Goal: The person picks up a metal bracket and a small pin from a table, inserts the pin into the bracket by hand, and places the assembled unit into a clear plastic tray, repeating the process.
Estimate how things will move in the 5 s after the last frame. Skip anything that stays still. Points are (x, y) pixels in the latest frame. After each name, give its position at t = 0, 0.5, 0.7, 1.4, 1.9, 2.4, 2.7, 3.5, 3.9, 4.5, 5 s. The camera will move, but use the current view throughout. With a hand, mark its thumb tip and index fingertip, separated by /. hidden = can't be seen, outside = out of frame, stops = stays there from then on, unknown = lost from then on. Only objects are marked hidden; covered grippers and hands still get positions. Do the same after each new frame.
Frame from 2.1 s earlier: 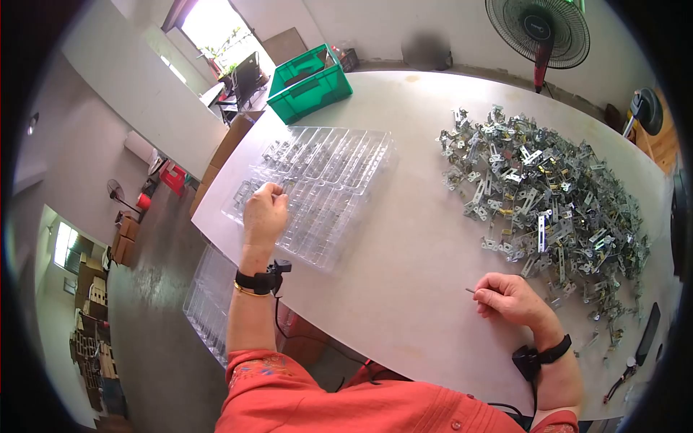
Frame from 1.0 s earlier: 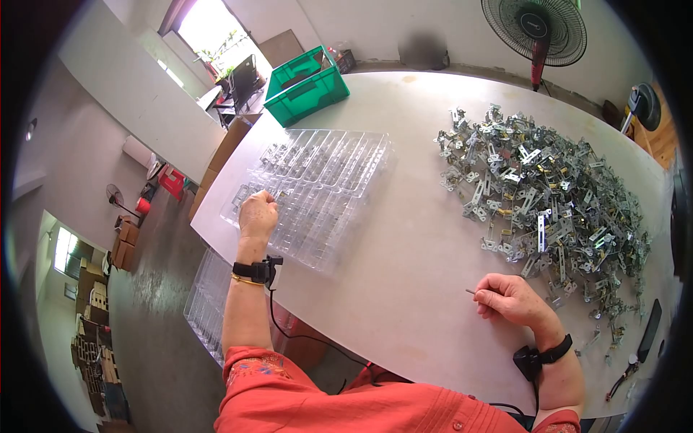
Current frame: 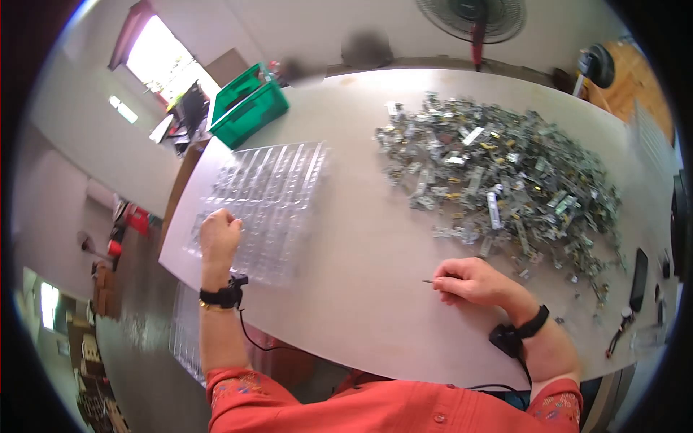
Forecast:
small metal pin: (429, 281) (432, 298) (434, 300) (426, 279) (421, 273) (423, 277) (423, 278) (428, 275) (428, 275) (428, 275) (433, 271)
slotted metal bracket: hidden hidden hidden (403, 186) (404, 187) (405, 189) (405, 189) (408, 190) (424, 196) (410, 189) (424, 209)
left hand: (238, 221)/(233, 223) (455, 259)/(455, 251) (453, 208)/(453, 202) (376, 162)/(376, 163) (388, 167)/(388, 166) (390, 170)/(391, 169) (388, 170)/(391, 171) (408, 169)/(405, 170) (423, 174)/(420, 175) (404, 163)/(402, 163) (418, 173)/(420, 175)
right hand: (437, 281)/(438, 289) (442, 298)/(440, 301) (444, 300)/(442, 301) (433, 279)/(434, 287) (427, 274)/(429, 281) (429, 277)/(430, 284) (430, 277)/(431, 285) (434, 275)/(434, 282) (434, 274)/(433, 283) (436, 274)/(434, 282) (439, 271)/(435, 278)

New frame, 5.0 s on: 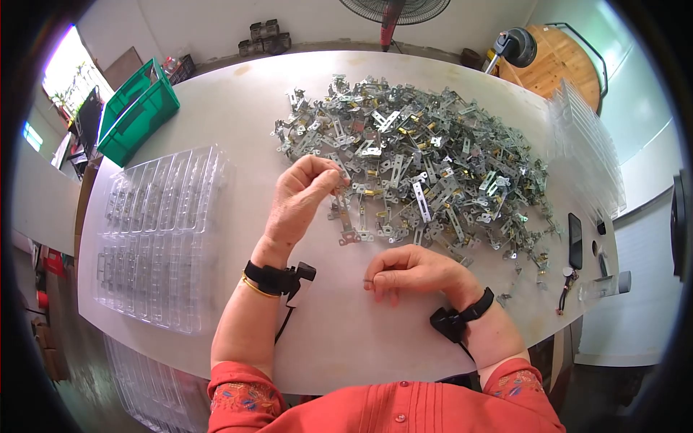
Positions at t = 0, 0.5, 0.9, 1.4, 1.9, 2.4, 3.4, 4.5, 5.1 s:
small metal pin: (368, 281) (368, 261) (367, 263) (373, 252) (379, 247) (389, 198) (396, 210) (398, 202) (396, 214)
slotted metal bracket: (345, 213) (363, 229) (364, 229) (372, 216) (361, 214) (365, 216) (383, 231) (364, 226) (377, 235)
left hand: (334, 173)/(337, 174) (360, 192)/(365, 192) (367, 194)/(369, 196) (363, 187)/(377, 191) (358, 183)/(369, 201) (369, 191)/(375, 213) (395, 221)/(383, 231) (369, 196)/(371, 217) (390, 219)/(380, 236)
right hand: (376, 282)/(371, 288) (378, 262)/(370, 268) (376, 260)/(368, 265) (383, 252)/(372, 255) (387, 251)/(382, 257) (401, 205)/(398, 213) (405, 212)/(403, 219) (407, 208)/(404, 210) (406, 210)/(397, 219)

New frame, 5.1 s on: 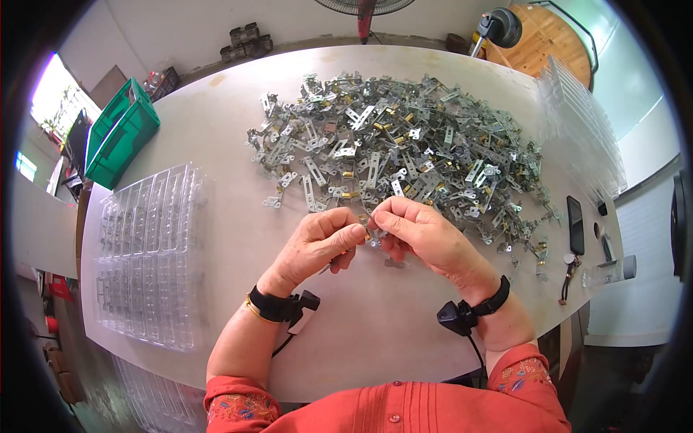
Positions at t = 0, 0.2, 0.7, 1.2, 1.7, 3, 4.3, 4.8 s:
small metal pin: (370, 219) (374, 217) (367, 226) (411, 172) (374, 201) (363, 211) (370, 208) (371, 219)
slotted metal bracket: (353, 241) (363, 243) (344, 241) (362, 192) (330, 206) (354, 223) (339, 221) (348, 231)
left hand: (362, 225)/(356, 243) (366, 230)/(359, 248) (348, 211)/(352, 238) (324, 194)/(355, 191) (314, 189)/(336, 184) (361, 222)/(359, 224) (340, 207)/(349, 216) (353, 220)/(357, 230)
right hand: (380, 214)/(372, 223) (380, 213)/(378, 221) (379, 235)/(380, 230) (412, 187)/(404, 185) (382, 208)/(376, 208) (378, 222)/(375, 213) (382, 216)/(381, 219) (383, 211)/(374, 213)

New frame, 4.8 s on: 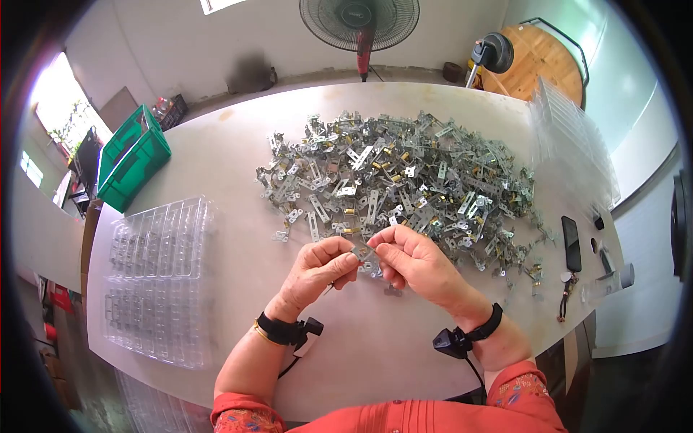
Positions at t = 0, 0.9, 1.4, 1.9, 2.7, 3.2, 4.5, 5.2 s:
small metal pin: (369, 252) (375, 236) (372, 244) (391, 223) (373, 239) (375, 249) (393, 224) (377, 262)
slotted metal bracket: (349, 263) (365, 273) (357, 261) (378, 244) (352, 243) (354, 246) (372, 242) (339, 219)
left hand: (353, 253)/(357, 262) (374, 281)/(361, 277) (373, 268)/(363, 259) (360, 256)/(373, 258) (362, 252)/(355, 237) (361, 255)/(354, 239) (364, 259)/(357, 242) (338, 226)/(329, 219)
right hand: (380, 245)/(372, 246) (378, 245)/(377, 245) (378, 249)/(376, 252) (397, 228)/(396, 231) (385, 248)/(386, 245) (382, 254)/(385, 256) (398, 231)/(390, 231) (384, 260)/(378, 267)

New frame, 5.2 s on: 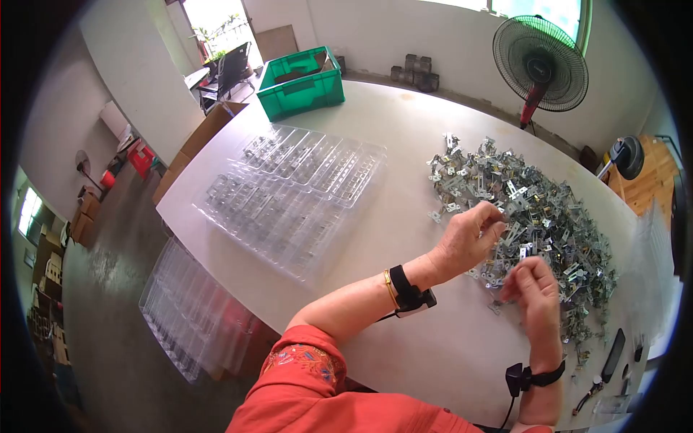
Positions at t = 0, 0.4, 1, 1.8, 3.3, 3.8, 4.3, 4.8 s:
small metal pin: (518, 267) (442, 329) (447, 329) (447, 328) (449, 352) (447, 351) (450, 352) (473, 319)
slotted metal bracket: (505, 224) (465, 195) (271, 203) hidden hidden hidden hidden hidden
slotted metal bracket: hidden hidden hidden hidden (448, 164) (468, 168) (509, 268) (485, 268)
left hand: (503, 229)/(497, 220) (460, 203)/(458, 197) (271, 201)/(266, 201) (323, 211)/(315, 209) (453, 182)/(448, 176) (474, 183)/(471, 179) (512, 254)/(514, 259) (489, 251)/(494, 262)
right hand: (523, 268)/(516, 272) (452, 329)/(448, 333) (454, 333)/(451, 336) (455, 332)/(450, 336) (460, 352)/(453, 356) (457, 352)/(448, 354) (461, 354)/(451, 355) (482, 324)/(473, 328)

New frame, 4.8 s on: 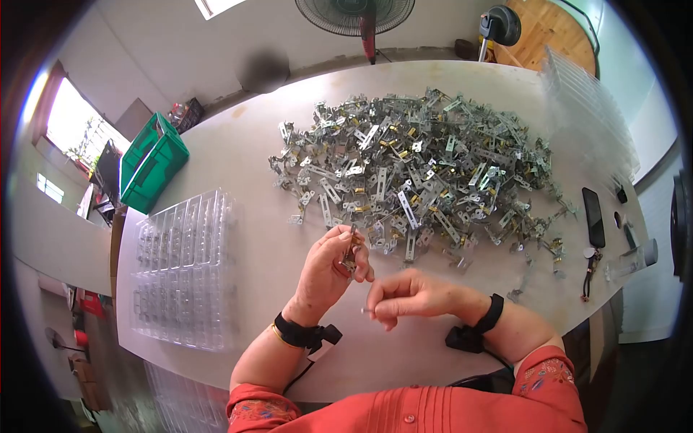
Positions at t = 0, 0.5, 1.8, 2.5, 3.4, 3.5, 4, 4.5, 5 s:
small metal pin: (367, 311) (380, 252) (381, 247) (381, 247) (389, 240) (393, 235) (383, 244) (382, 246) (388, 252)
slotted metal bracket: (351, 251) (351, 267) (346, 261) (361, 253) (381, 263) (376, 258) (349, 261) (356, 261) (373, 257)
left hand: (344, 232)/(359, 238) (353, 243)/(362, 254) (349, 239)/(354, 250) (360, 247)/(360, 255) (379, 266)/(372, 268) (373, 258)/(369, 264) (348, 239)/(355, 252) (357, 246)/(358, 256) (368, 255)/(366, 263)
right hand: (378, 311)/(375, 317) (393, 257)/(384, 266) (393, 255)/(386, 258) (392, 254)/(387, 250) (394, 251)/(395, 246) (400, 244)/(400, 242) (391, 251)/(390, 253) (391, 253)/(391, 255) (398, 247)/(388, 249)

